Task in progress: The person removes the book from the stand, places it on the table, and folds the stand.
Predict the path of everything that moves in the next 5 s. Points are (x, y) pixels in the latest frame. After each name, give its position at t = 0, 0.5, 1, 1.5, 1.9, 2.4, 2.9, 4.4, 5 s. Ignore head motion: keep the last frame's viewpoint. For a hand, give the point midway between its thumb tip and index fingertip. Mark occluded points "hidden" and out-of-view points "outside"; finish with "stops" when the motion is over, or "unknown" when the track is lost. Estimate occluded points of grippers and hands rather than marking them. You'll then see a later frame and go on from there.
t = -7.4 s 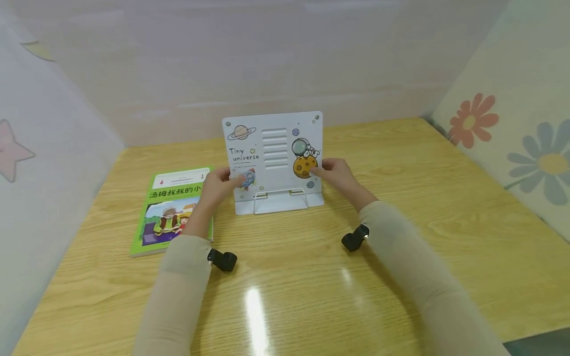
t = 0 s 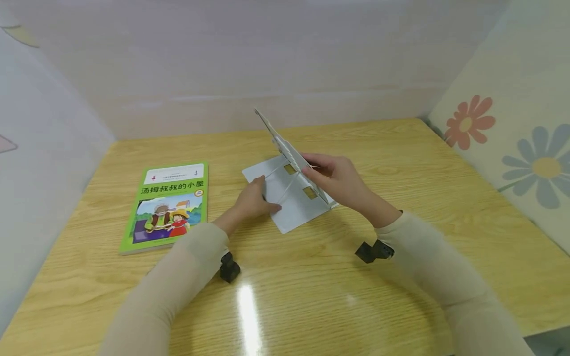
white space-themed folding book stand: (294, 173) (299, 170) (303, 168) (300, 169) (297, 173) (284, 175) (281, 179) (271, 195) (271, 194)
right hand: (306, 164) (328, 151) (343, 144) (330, 149) (315, 158) (293, 176) (272, 200) (319, 191) (320, 195)

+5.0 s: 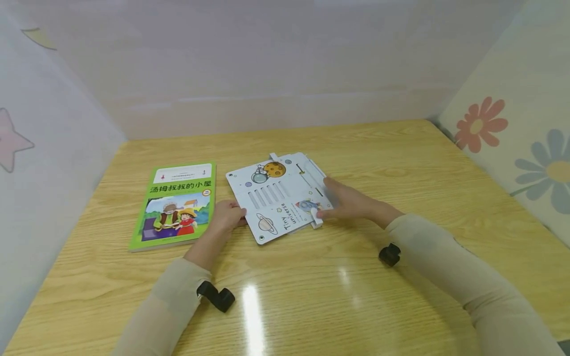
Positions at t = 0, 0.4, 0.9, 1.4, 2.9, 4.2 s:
left hand: (252, 211) (252, 211) (252, 211) (246, 204) (246, 198) (245, 194)

